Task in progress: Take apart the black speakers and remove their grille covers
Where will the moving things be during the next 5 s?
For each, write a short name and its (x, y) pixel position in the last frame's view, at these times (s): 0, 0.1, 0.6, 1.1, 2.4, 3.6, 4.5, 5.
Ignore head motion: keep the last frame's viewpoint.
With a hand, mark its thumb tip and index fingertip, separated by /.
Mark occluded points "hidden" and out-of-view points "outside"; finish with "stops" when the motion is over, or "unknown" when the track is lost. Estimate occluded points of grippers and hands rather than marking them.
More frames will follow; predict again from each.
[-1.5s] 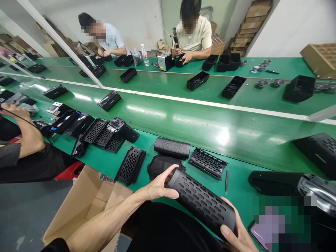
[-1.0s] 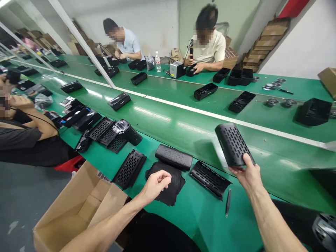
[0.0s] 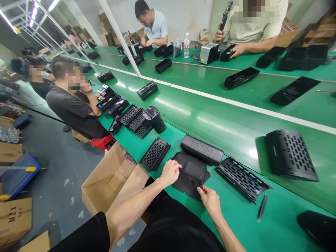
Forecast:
black perforated grille cover: (243, 179) (243, 179) (243, 179) (243, 179) (249, 178) (247, 187) (222, 198) (216, 197)
black mesh cloth sheet: (189, 175) (189, 177) (209, 206) (235, 202) (273, 179) (296, 192) (234, 208) (217, 206)
left hand: (177, 169)/(183, 168) (177, 169)/(183, 168) (202, 199)/(215, 193) (211, 188)/(206, 182) (231, 166)/(232, 168) (233, 167)/(228, 164) (205, 175)/(205, 167) (195, 171)/(200, 165)
right hand: (197, 185)/(200, 192) (199, 186)/(201, 191) (218, 204)/(218, 210) (246, 210)/(241, 208) (260, 191)/(258, 198) (274, 202)/(269, 200) (252, 207)/(251, 197) (247, 208)/(246, 195)

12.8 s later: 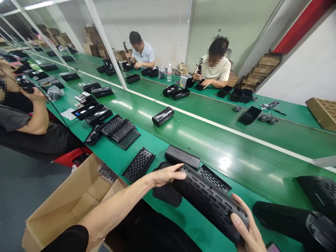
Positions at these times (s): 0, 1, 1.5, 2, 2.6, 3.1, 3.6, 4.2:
black speaker: (210, 202) (210, 205) (226, 149) (236, 150) stops
black perforated grille cover: (209, 197) (212, 203) (228, 148) (238, 149) stops
black mesh cloth sheet: (167, 189) (167, 189) (167, 189) (167, 189) (172, 185) (207, 189) (220, 192) (225, 192)
left hand: (186, 177)/(190, 168) (188, 198)/(188, 171) (191, 149)/(189, 148) (164, 181)/(165, 182) (164, 182)/(167, 183) (164, 181)/(165, 184) (166, 180)/(167, 183) (191, 180)/(189, 175)

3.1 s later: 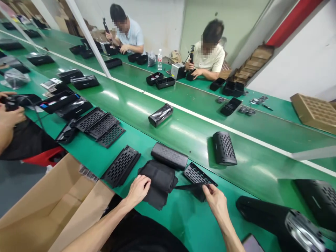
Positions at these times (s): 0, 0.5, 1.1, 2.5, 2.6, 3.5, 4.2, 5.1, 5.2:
black perforated grille cover: (200, 178) (200, 178) (200, 178) (187, 203) (187, 203) (186, 203) (184, 199) (182, 199) (177, 198)
black mesh cloth sheet: (193, 189) (207, 189) (212, 194) (188, 204) (188, 204) (187, 205) (186, 200) (181, 198) (175, 197)
left hand: (149, 182)/(151, 185) (151, 181)/(153, 184) (176, 183)/(175, 177) (172, 185)/(175, 178) (172, 185)/(175, 178) (167, 183)/(172, 174) (166, 181)/(171, 170) (162, 160)/(174, 176) (167, 163)/(178, 182)
right hand: (203, 185)/(203, 190) (213, 184)/(216, 184) (223, 192)/(227, 193) (206, 204)/(205, 205) (206, 204)/(205, 205) (206, 208)/(205, 204) (206, 211)/(202, 196) (205, 194)/(198, 190) (198, 184)/(191, 184)

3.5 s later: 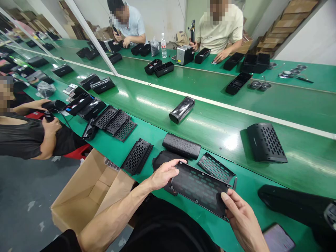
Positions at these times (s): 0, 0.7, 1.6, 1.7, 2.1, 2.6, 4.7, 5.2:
black speaker: (182, 109) (182, 109) (182, 109) (182, 109) (182, 109) (171, 102) (167, 155) (160, 175)
black perforated grille cover: (200, 189) (198, 185) (195, 184) (189, 183) (167, 161) (150, 145) (194, 168) (182, 180)
black mesh cloth sheet: (200, 190) (198, 186) (196, 185) (190, 184) (169, 163) (153, 148) hidden hidden
left hand: (179, 170)/(184, 162) (178, 168)/(183, 158) (173, 149)/(186, 164) (178, 151)/(190, 169) (162, 143)/(182, 156) (141, 133)/(161, 134) (197, 162)/(198, 144) (162, 146)/(170, 115)
right hand: (222, 194)/(221, 190) (221, 196)/(217, 183) (219, 180)/(212, 177) (212, 171)/(204, 171) (195, 120)/(195, 123) (176, 109)/(183, 108) unknown

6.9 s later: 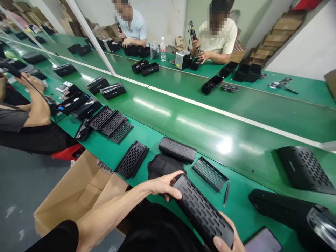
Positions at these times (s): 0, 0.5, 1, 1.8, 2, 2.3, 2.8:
black speaker: (202, 211) (227, 147) (238, 143) stops
black perforated grille cover: (203, 210) (229, 145) (240, 142) stops
black mesh cloth sheet: (164, 168) (164, 168) (164, 168) (167, 183) (175, 187) (207, 180) (211, 181)
left hand: (180, 198)/(184, 171) (175, 140)/(175, 140) (159, 174)/(162, 175) (153, 179)/(156, 178) (152, 178)/(155, 176) (153, 176)/(155, 175) (164, 178)/(165, 177)
right hand: (219, 231)/(218, 212) (231, 158)/(235, 157) (232, 153)/(245, 154) (179, 191)/(180, 192) (187, 191)/(187, 191) (221, 178)/(223, 180) (224, 177)/(226, 178)

